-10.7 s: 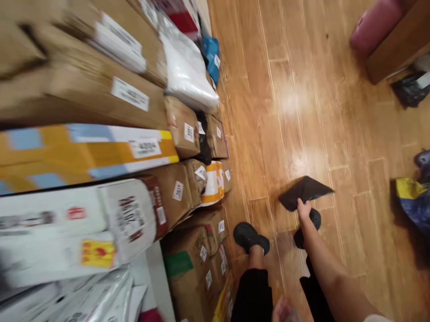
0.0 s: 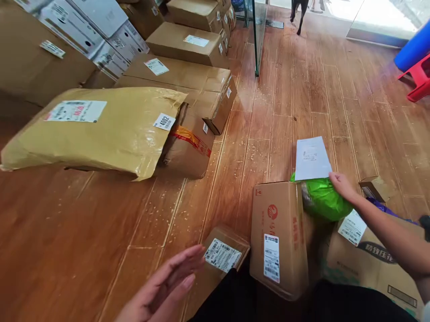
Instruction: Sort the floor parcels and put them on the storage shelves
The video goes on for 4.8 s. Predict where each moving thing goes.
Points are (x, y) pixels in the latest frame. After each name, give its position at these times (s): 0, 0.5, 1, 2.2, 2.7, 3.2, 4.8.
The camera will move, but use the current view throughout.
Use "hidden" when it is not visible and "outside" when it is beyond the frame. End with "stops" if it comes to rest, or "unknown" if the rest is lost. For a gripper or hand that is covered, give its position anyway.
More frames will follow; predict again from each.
flat white envelope with label: hidden (270, 191) (334, 195) hidden hidden (358, 256) outside
bright green mailer bag: hidden (328, 222) (313, 247) outside outside outside (354, 203)

